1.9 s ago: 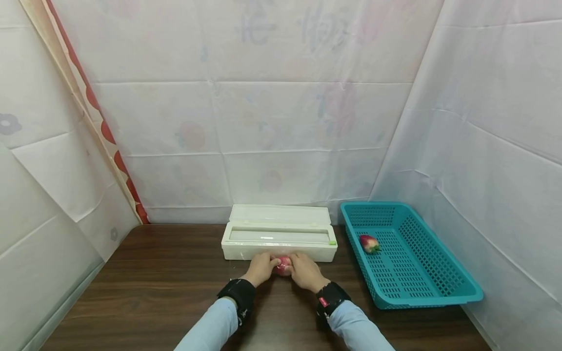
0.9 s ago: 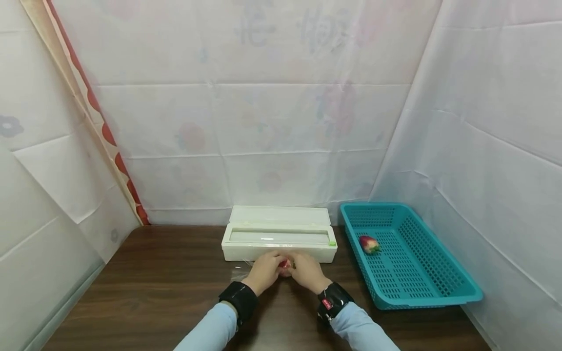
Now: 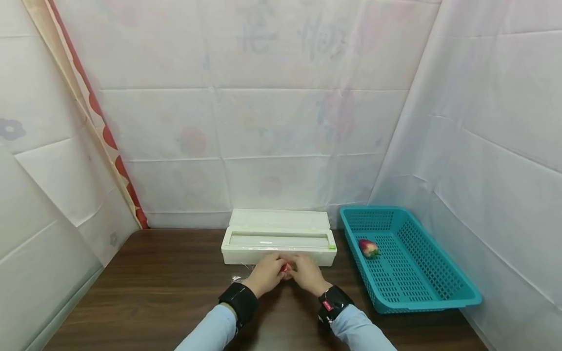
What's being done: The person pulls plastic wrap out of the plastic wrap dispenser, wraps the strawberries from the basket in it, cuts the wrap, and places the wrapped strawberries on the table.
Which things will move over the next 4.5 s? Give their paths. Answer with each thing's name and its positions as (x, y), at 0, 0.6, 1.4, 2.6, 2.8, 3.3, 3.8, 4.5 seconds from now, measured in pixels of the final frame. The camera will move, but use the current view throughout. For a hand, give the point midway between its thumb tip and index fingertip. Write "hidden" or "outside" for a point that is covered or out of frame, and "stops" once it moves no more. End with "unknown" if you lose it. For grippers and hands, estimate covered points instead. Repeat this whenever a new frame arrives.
clear plastic wrap sheet: (284, 270) (264, 269) stops
left hand: (278, 271) (304, 253) (326, 250) (324, 247) (323, 247) (323, 246) (309, 246) (307, 247)
right hand: (279, 267) (314, 249) (322, 249) (323, 247) (322, 247) (324, 246) (319, 250) (315, 246)

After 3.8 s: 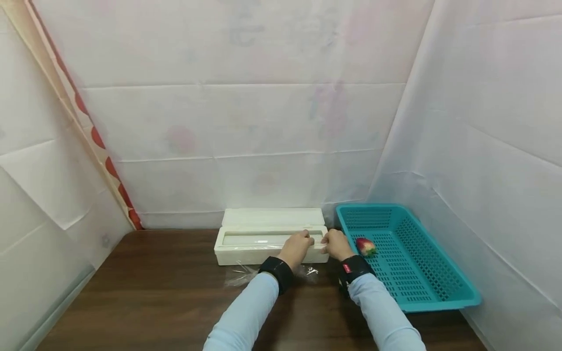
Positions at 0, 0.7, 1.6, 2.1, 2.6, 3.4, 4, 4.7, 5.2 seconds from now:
left hand: (304, 246) (302, 247) (303, 246) (296, 246) (282, 246) (269, 247) (264, 247) (242, 248) (235, 248)

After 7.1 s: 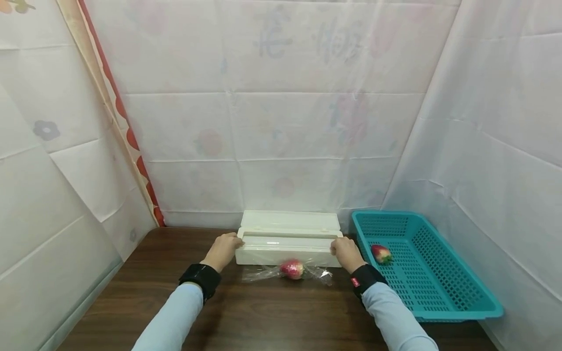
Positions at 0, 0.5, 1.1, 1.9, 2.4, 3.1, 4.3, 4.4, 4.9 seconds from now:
red strawberry: (292, 269) (292, 269) (298, 270) (299, 294) (299, 313) (300, 317) (296, 310) (296, 310) (298, 305)
clear plastic wrap sheet: (292, 270) (292, 270) (308, 274) (306, 292) (305, 311) (304, 315) (294, 318) (294, 318) (297, 310)
left hand: (234, 246) (275, 265) (290, 272) (294, 297) (294, 314) (295, 318) (294, 308) stops
right hand: (331, 253) (332, 253) (329, 253) (323, 251) (292, 301) (295, 307) (293, 318) (292, 316) (291, 309)

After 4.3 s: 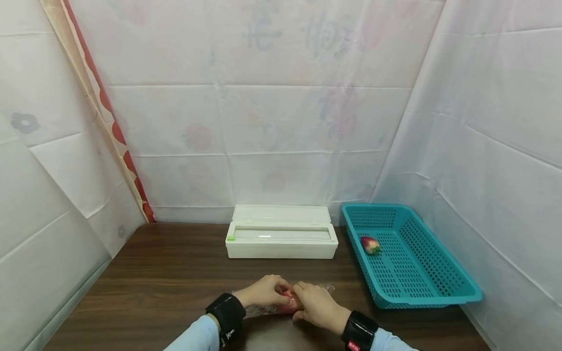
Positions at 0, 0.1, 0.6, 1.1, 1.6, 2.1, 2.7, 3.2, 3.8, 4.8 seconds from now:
red strawberry: (288, 301) (288, 301) (289, 296) (290, 294) (291, 293) (292, 291) (288, 291) (293, 289) (293, 291) (285, 287)
clear plastic wrap sheet: (285, 304) (285, 304) (286, 296) (289, 294) (289, 293) (290, 291) (288, 291) (281, 289) stops
left hand: (285, 299) (284, 298) (281, 300) (283, 296) (282, 291) (283, 296) (281, 295) (269, 289) (244, 283) (268, 280)
right hand: (285, 309) (284, 307) (283, 301) (285, 299) (285, 295) (287, 290) (281, 292) (284, 293) (282, 297) (274, 290)

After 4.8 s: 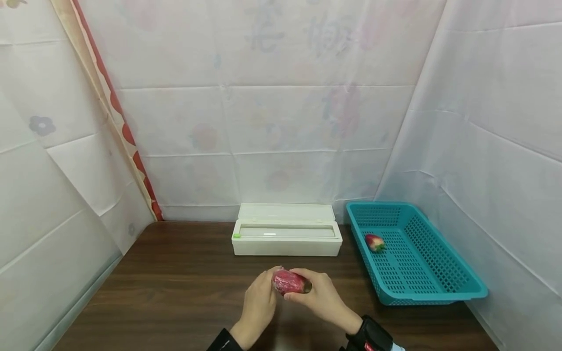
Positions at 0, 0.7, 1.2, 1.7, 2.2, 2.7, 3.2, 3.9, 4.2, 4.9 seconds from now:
red strawberry: (290, 283) (287, 282) (301, 272) (287, 286) (288, 295) (286, 300) (282, 305) (283, 305) (284, 303) (291, 298)
clear plastic wrap sheet: (285, 283) (283, 282) (298, 272) (286, 286) (290, 294) (296, 290) (296, 291) (292, 295) (290, 297) (295, 293)
right hand: (279, 285) (276, 284) (291, 275) (279, 289) (283, 286) (300, 267) (303, 262) (292, 281) (286, 284) (291, 281)

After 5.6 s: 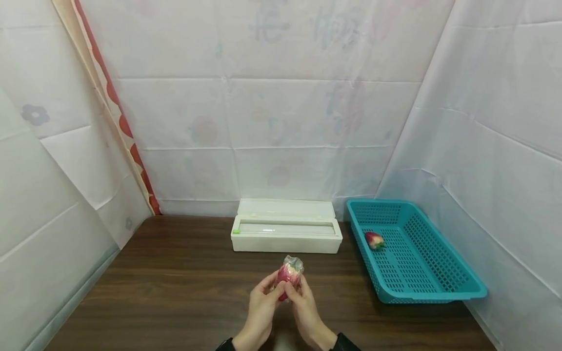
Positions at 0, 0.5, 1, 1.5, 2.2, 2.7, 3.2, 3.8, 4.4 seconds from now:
red strawberry: (288, 279) (286, 283) (284, 287) (283, 291) (284, 278) (279, 281) (276, 280) stops
clear plastic wrap sheet: (291, 272) (286, 277) (283, 281) (283, 285) (286, 273) (281, 275) stops
left hand: (277, 278) (270, 274) (269, 281) (267, 286) (273, 280) (272, 284) (271, 285) (266, 281) (270, 277)
right hand: (284, 271) (283, 278) (282, 285) (280, 290) (278, 280) (271, 280) (272, 273) (271, 268) (269, 274)

